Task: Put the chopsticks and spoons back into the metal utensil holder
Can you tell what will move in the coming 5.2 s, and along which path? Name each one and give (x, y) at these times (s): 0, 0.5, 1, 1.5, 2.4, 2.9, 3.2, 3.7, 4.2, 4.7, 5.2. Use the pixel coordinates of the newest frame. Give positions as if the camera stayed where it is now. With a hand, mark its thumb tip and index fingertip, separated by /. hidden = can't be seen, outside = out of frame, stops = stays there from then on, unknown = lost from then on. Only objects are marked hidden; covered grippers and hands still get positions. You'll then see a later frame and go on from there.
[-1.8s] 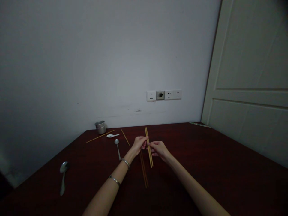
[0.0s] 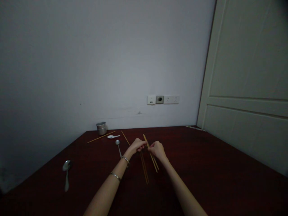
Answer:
pair of pale wooden chopsticks: (151, 153) (149, 160) (148, 161) stops
left hand: (147, 142)/(145, 145) (137, 143)/(137, 146) (141, 150)/(138, 153) (142, 149)/(140, 150) (142, 147)/(140, 151) (130, 128)/(129, 133) (111, 130)/(109, 129) (100, 137)/(99, 137) (100, 135)/(101, 137) (101, 136)/(101, 137) (98, 137)/(99, 137)
right hand: (150, 150)/(151, 148) (147, 157)/(149, 153) (147, 157)/(149, 154) (147, 158)/(149, 154) (146, 157)/(148, 156) (144, 140)/(144, 141) (138, 133)/(137, 134) (128, 139)/(128, 138) (124, 140)/(127, 138) (127, 139)/(127, 138) (125, 141)/(126, 137)

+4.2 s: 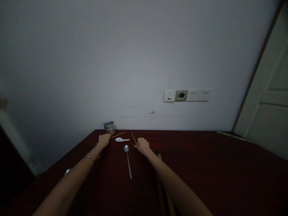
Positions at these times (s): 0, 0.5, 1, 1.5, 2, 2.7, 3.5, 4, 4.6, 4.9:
tan wooden chopstick: (110, 138) (109, 138) (106, 139) (124, 133) (157, 144) (166, 160) (169, 163) (171, 160) (171, 162) (171, 165)
tan wooden chopstick: (136, 144) (136, 144) (136, 145) (147, 139) (167, 149) (169, 162) (172, 165) (174, 162) (173, 163) (174, 166)
left hand: (108, 137)/(109, 138) (108, 138)/(109, 139) (104, 140)/(106, 140) (125, 134)/(125, 136) (158, 146)/(157, 146) (167, 161)/(166, 160) (170, 162)/(169, 164) (168, 141)/(168, 142) (170, 143)/(169, 144) (171, 145)/(170, 146)
right hand: (135, 147)/(138, 143) (138, 145)/(138, 144) (135, 147)/(136, 142) (147, 138)/(147, 143) (166, 149)/(164, 148) (167, 161)/(166, 160) (168, 164)/(169, 163) (172, 161)/(170, 159) (171, 164)/(170, 163) (172, 164)/(170, 163)

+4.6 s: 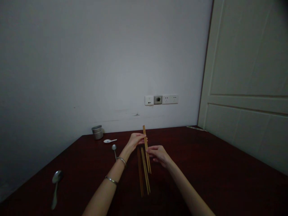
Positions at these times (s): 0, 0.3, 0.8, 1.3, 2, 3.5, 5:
tan wooden chopstick: (146, 149) (146, 151) (147, 153) (147, 154) (150, 169) stops
tan wooden chopstick: (148, 149) (148, 151) (148, 153) (148, 154) (151, 169) stops
left hand: (146, 135)/(146, 137) (147, 137)/(147, 138) (148, 138)/(148, 139) (148, 140)/(147, 141) (138, 142)/(138, 145) (138, 146)/(137, 150) (128, 142)/(127, 146)
right hand: (146, 150)/(146, 150) (147, 150)/(146, 151) (147, 148)/(147, 150) (146, 148)/(148, 149) (149, 163)/(150, 159) (146, 158)/(148, 157) (156, 149)/(156, 147)

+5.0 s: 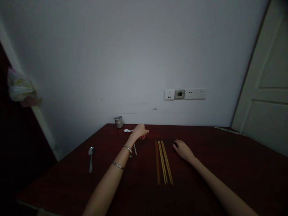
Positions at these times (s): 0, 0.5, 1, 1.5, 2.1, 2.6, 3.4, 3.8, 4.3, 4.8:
slim long-handled metal spoon: (135, 148) (135, 148) (135, 148) (135, 147) (142, 134) (156, 131) (161, 126) (166, 137) (172, 141) (171, 150)
left hand: (147, 132)/(146, 136) (116, 140)/(114, 142) (134, 140)/(131, 144) (136, 142)/(134, 142) (142, 127)/(141, 128) (155, 125)/(153, 127) (162, 129)/(163, 130) (172, 135)/(170, 139) (173, 135)/(171, 139) (153, 131)/(155, 136)
right hand: (174, 144)/(174, 142) (174, 146)/(174, 142) (174, 145)/(174, 143) (175, 145)/(174, 143) (171, 140)/(169, 138) (162, 139)/(160, 138) (168, 138)/(168, 137) (172, 123)/(173, 122) (169, 125)/(170, 124) (165, 137)/(166, 137)

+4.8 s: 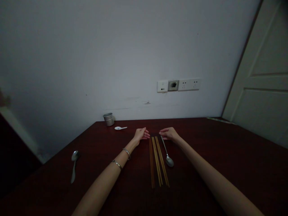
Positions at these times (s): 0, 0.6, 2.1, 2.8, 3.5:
right hand: (159, 133)/(160, 132) (157, 138)/(159, 137) (160, 141)/(161, 137) (162, 146)/(162, 141) (160, 146)/(161, 142)

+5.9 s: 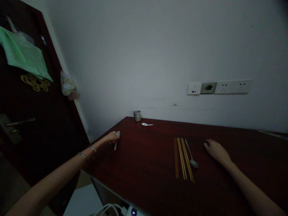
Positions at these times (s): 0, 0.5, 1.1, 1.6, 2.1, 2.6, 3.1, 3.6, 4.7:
large metal tablespoon: (117, 140) (148, 127) (186, 127) (182, 122) (184, 120) (186, 122) (192, 135) (196, 138) (195, 148)
left hand: (119, 138)/(116, 141) (150, 125)/(147, 129) (189, 124)/(186, 128) (185, 118)/(183, 123) (183, 116)/(183, 123) (189, 127)/(193, 127) (196, 131)/(195, 133) (191, 128)/(191, 130) (171, 127)/(171, 131)
right hand: (205, 143)/(205, 141) (205, 142)/(206, 141) (206, 141)/(205, 141) (191, 125)/(188, 127) (186, 127)/(184, 126) (197, 132)/(193, 133) (195, 122)/(194, 119) (195, 123)/(196, 121) (190, 136)/(192, 135)

